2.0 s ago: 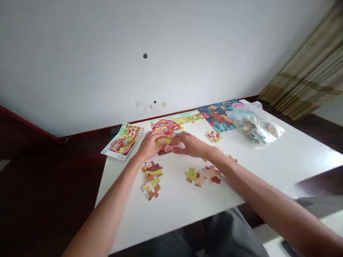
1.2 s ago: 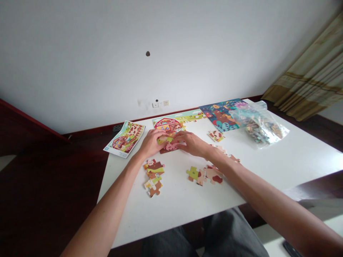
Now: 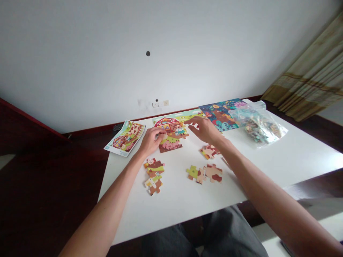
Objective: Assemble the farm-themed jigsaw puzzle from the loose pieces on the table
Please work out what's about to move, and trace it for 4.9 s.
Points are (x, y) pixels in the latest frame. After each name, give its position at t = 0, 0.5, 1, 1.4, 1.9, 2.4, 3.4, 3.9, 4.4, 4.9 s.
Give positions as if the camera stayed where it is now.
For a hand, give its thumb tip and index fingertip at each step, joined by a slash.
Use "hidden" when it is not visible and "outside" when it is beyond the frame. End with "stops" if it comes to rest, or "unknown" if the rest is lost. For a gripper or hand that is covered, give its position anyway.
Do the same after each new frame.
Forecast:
cream puzzle piece with several brown patches: (207, 153) (207, 153) (207, 153) (207, 153) (207, 151) (194, 141) (189, 139) (190, 144) (191, 149) (192, 155)
brown puzzle piece with green stripe: (156, 168) (156, 168) (156, 168) (156, 168) (156, 168) (156, 168) (156, 168) (156, 168) (159, 163) (180, 132)
left hand: (164, 134)/(167, 134) (165, 135)/(166, 135) (165, 136)/(166, 135) (165, 136)/(167, 135) (165, 136)/(166, 135) (165, 136)/(166, 135) (170, 140)/(170, 134) (167, 136)/(170, 134) stops
right hand: (190, 126)/(184, 124) (195, 121)/(190, 120) (221, 145)/(215, 142) (232, 158)/(227, 150) (218, 152)/(214, 142) (197, 137)/(192, 136) (192, 137)/(183, 133) (174, 157)/(166, 153) (165, 167)/(155, 159) (185, 133)/(184, 132)

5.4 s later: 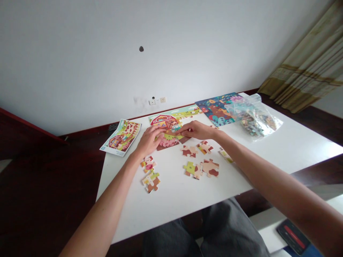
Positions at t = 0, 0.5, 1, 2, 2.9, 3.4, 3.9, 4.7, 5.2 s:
left hand: (163, 134)/(166, 131) (163, 135)/(166, 131) (163, 135)/(166, 131) (164, 135)/(166, 131) (164, 137)/(166, 131) (170, 148)/(171, 132) (169, 147)/(170, 132) stops
right hand: (183, 134)/(176, 135) (182, 135)/(178, 134) (180, 136)/(177, 134) (180, 138)/(177, 136) (178, 138)/(175, 136) (179, 144)/(174, 135) (178, 144)/(173, 136) stops

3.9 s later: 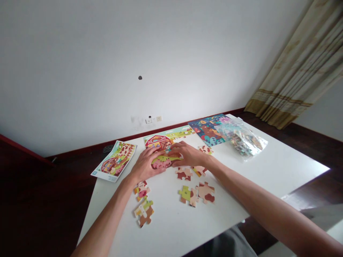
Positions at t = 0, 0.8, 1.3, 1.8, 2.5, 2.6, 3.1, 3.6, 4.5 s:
cow-spotted puzzle piece with green edge: (206, 150) (206, 150) (206, 150) (206, 150) hidden hidden hidden hidden (219, 155)
right hand: (172, 166)/(168, 157) (172, 165)/(167, 155) (171, 165)/(165, 155) (171, 157)/(167, 154) (185, 145)/(177, 145) (185, 144)/(178, 145) (190, 147)/(183, 149) (208, 151)/(200, 154) (215, 160)/(217, 147)

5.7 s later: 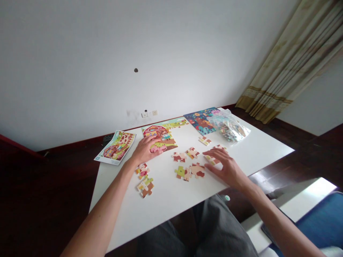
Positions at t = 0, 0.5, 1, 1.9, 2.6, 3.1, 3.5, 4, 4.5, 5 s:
cream puzzle piece with large brown spot: (198, 171) (199, 169) (182, 137) (167, 160) stops
brown and green fence puzzle piece: (145, 187) (145, 187) (145, 187) (145, 187) (145, 187) (155, 191) (160, 179) (179, 140) stops
left hand: (161, 151)/(160, 141) (161, 151)/(161, 141) (162, 150)/(162, 140) (161, 146)/(161, 141) (159, 143)/(161, 141) stops
right hand: (206, 163)/(203, 154) (198, 173)/(193, 161) (181, 135)/(177, 134) (173, 147)/(168, 146) (164, 192)/(161, 190) (161, 192)/(152, 185) (163, 181)/(154, 179) (181, 137)/(178, 135) stops

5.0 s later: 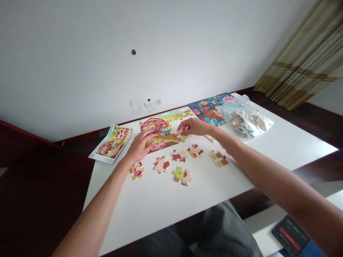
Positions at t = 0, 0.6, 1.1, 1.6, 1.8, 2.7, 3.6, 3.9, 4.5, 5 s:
cream fence puzzle piece: (211, 138) (211, 138) (211, 138) (211, 138) (211, 138) (211, 138) (211, 138) (211, 138) (212, 135) (195, 133)
right hand: (182, 134)/(178, 132) (181, 131)/(178, 130) (183, 132)/(183, 131) (183, 134)/(181, 133) (183, 135)/(181, 134) (178, 137)/(175, 135) (187, 129)/(184, 128) (189, 127)/(186, 128) (208, 140)/(211, 132) (193, 138)/(195, 132)

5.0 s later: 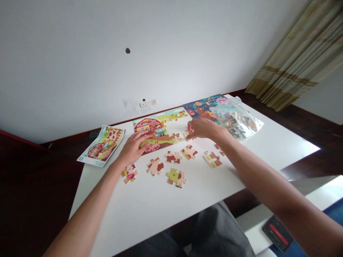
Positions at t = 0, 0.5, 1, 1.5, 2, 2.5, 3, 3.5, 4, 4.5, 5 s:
tan and lime fence puzzle piece: (213, 159) (213, 159) (213, 159) (213, 159) (213, 159) (213, 159) (213, 159) (213, 159) (209, 168) (210, 167) (206, 165)
right hand: (187, 139)/(189, 133) (192, 135)/(185, 127) (186, 141)/(175, 133) (185, 140)/(179, 133) (185, 139)/(181, 137) (186, 139)/(181, 137) (187, 132)/(184, 129) (196, 129)/(193, 128) (221, 175)/(208, 177) (210, 174)/(206, 156) (204, 167)/(199, 156)

